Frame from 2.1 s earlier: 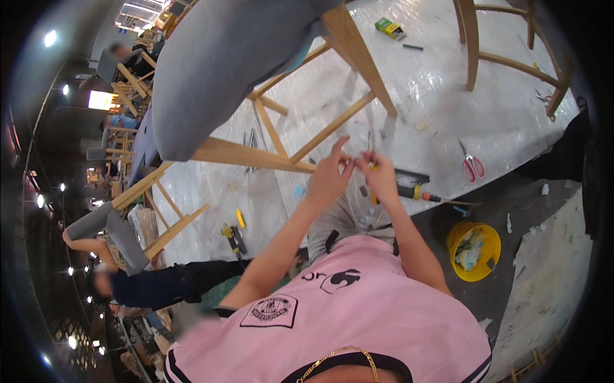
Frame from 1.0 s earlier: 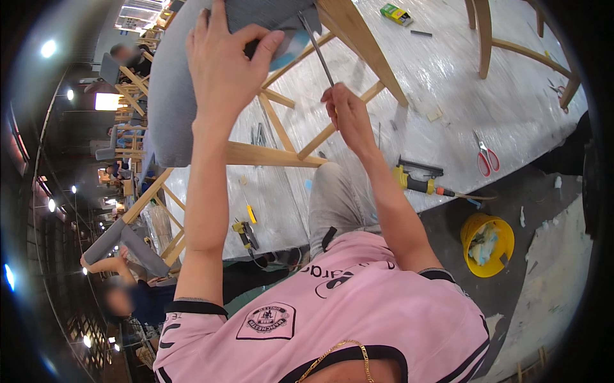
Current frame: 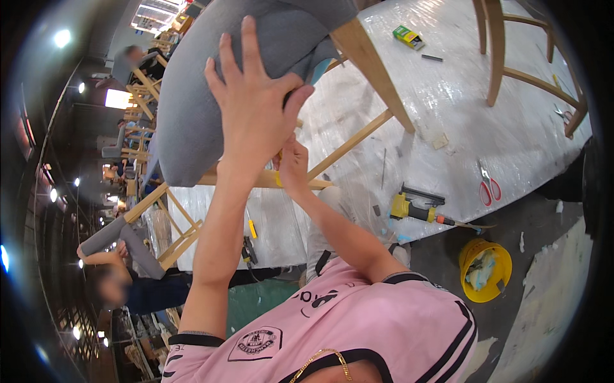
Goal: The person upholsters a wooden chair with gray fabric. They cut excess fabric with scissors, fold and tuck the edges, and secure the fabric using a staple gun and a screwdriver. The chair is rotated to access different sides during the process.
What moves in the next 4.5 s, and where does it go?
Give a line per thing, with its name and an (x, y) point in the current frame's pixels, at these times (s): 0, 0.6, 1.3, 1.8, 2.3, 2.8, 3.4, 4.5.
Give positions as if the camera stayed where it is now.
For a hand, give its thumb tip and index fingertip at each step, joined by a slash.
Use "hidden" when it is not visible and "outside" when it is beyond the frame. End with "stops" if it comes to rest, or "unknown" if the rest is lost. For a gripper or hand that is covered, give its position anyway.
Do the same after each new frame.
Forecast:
wooden chair with gray upholstery: (273, 77) (267, 80) (264, 79) (260, 83) (272, 74) (295, 70) (279, 82) (266, 65)
long yellow-handled screwdriver: (279, 168) (288, 169) (300, 170) (294, 169) (412, 197) (445, 174) (377, 188) (325, 79)
left hand: (310, 89)/(295, 87) (314, 92)/(302, 94) (314, 91)/(301, 96) (313, 93)/(301, 95) (191, 137)/(201, 134) (228, 143)/(240, 142) (328, 188)/(329, 191) (289, 78)/(280, 70)
right hand: (290, 133)/(274, 155) (275, 116)/(272, 122) (289, 111)/(279, 122) (289, 124)/(283, 135) (414, 195)/(405, 215) (447, 171)/(436, 191) (368, 204)/(371, 192) (293, 81)/(311, 75)

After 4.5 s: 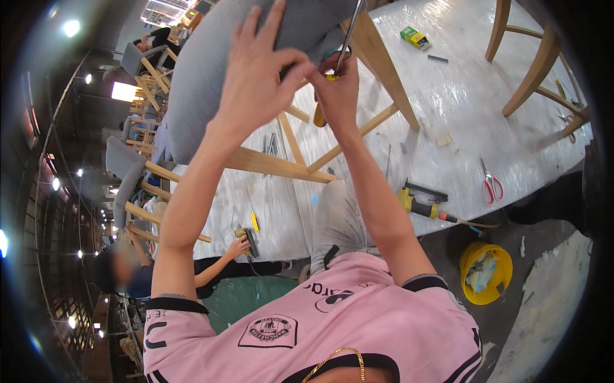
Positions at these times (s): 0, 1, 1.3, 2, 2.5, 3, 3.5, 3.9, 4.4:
wooden chair with gray upholstery: (278, 57) (283, 63) (281, 71) (283, 70) (280, 70) (282, 73) (292, 77) (276, 20) (274, 10)
long yellow-handled screwdriver: (336, 69) (290, 155) (286, 151) (274, 142) (259, 136) (261, 136) (327, 195) (419, 3) outside
left hand: (303, 63)/(294, 55) (318, 81)/(310, 76) (320, 86)/(316, 85) (289, 64)/outside (284, 65)/(248, 0) (284, 67)/(247, 0) (269, 84)/(236, 49) outside outside
right hand: (305, 69)/(322, 65) (298, 124)/(283, 135) (291, 116)/(281, 121) (287, 100)/(270, 113) (276, 103)/(257, 120) (280, 101)/(260, 120) (325, 163)/(323, 170) (385, 3)/outside outside

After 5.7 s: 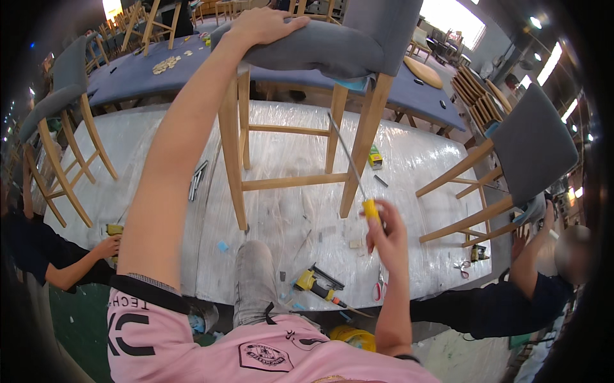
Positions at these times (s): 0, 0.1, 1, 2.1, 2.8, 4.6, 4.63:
wooden chair with gray upholstery: (307, 59) (306, 63) (303, 69) (302, 66) (313, 64) (321, 72) (317, 72)
long yellow-handled screwdriver: (364, 193) (367, 168) (386, 119) (366, 135) (370, 138) (404, 82) (403, 79)
left hand: (305, 23)/(288, 14) (307, 25)/(288, 16) (304, 25)/(281, 27) (309, 22)/(295, 22) (314, 20)/(291, 21) stops
right hand: (370, 218)/(374, 201) (372, 194)/(374, 176) (393, 136)/(394, 114) (374, 148)/(374, 137) (374, 156)/(373, 144) (434, 87)/(417, 73) (437, 80)/(420, 67)

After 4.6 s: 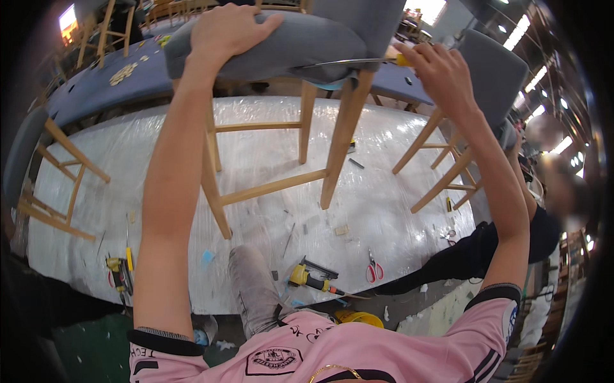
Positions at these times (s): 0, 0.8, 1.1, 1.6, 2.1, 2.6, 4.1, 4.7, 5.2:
wooden chair with gray upholstery: (288, 59) (275, 59) (273, 58) (272, 47) (266, 54) (266, 52) (271, 55) stops
long yellow-handled screwdriver: (382, 60) (387, 223) (353, 295) (351, 144) (367, 96) (370, 89) (388, 86) (377, 87) (377, 83)
left hand: (274, 18)/(254, 11) (275, 55)/(294, 36) (267, 60)/(269, 51) (283, 35)/(276, 8) (283, 36)/(277, 10) (284, 35)/(275, 8) (284, 42)/(279, 12) stops
right hand: (417, 60)/(400, 47) (380, 232)/(379, 234) (366, 285)/(357, 287) (361, 171)/(365, 151) (387, 115)/(387, 94) (394, 108)/(388, 87) (406, 80)/(404, 87) (398, 93)/(401, 85) (398, 91)/(400, 77)

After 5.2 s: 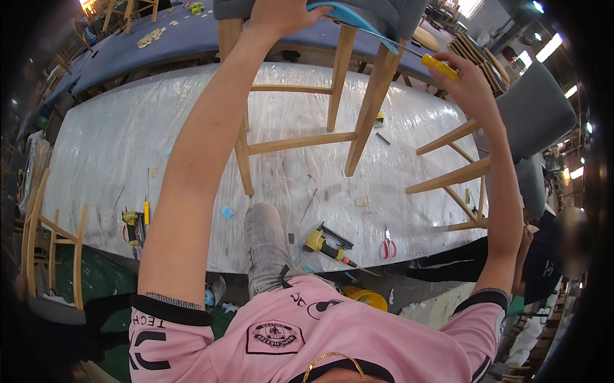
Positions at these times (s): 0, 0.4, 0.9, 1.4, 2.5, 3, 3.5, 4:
wooden chair with gray upholstery: (315, 15) (312, 17) (318, 30) (309, 69) (308, 72) (305, 52) (304, 58) (305, 58)
long yellow-handled screwdriver: (414, 53) (416, 44) (386, 143) (351, 258) (364, 236) stops
left hand: (328, 8)/outside (329, 8)/outside (313, 39)/(316, 5) (241, 101)/(222, 80) (221, 102)/(209, 97) (220, 80)/(209, 78) (219, 83)/(208, 78) (220, 85)/(209, 83)
right hand: (432, 67)/(434, 55) (442, 59)/(434, 42) (406, 143)/(396, 134) (357, 256)/(354, 257) (399, 116)/(384, 114) (376, 53)/(366, 81) (378, 66)/(369, 88) (385, 68)/(381, 80)

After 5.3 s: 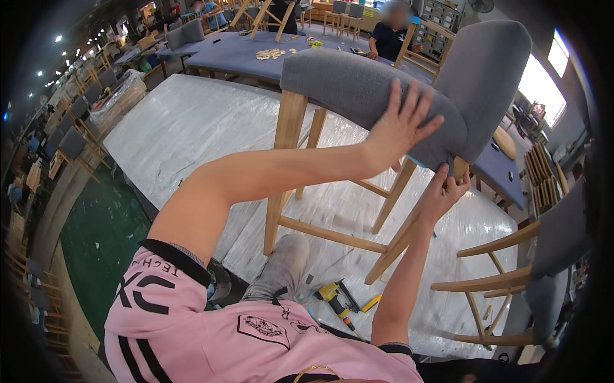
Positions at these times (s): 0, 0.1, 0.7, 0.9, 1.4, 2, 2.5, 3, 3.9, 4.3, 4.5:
wooden chair with gray upholstery: (384, 120) (384, 118) (371, 109) (378, 107) (371, 110) (388, 131) (388, 126) (386, 117) (397, 132) (392, 131) (394, 138)
left hand: (399, 166)/(439, 120) (405, 172)/(445, 130) (431, 153)/(450, 107) (431, 154)/(449, 107) (429, 129)/(426, 85) (437, 102)/(428, 76) (442, 108)/(433, 71) (450, 132)/(439, 91) (418, 148)/(439, 93) (427, 132)/(430, 79) (412, 145)/(442, 98)
right hand: (445, 165)/(437, 179) (445, 166)/(438, 177) (446, 161)/(447, 163) (445, 159)/(457, 163) (443, 165)/(449, 165) (436, 169)/(430, 184) (437, 164)/(432, 179) (443, 168)/(445, 169) (432, 167)/(429, 178) stops

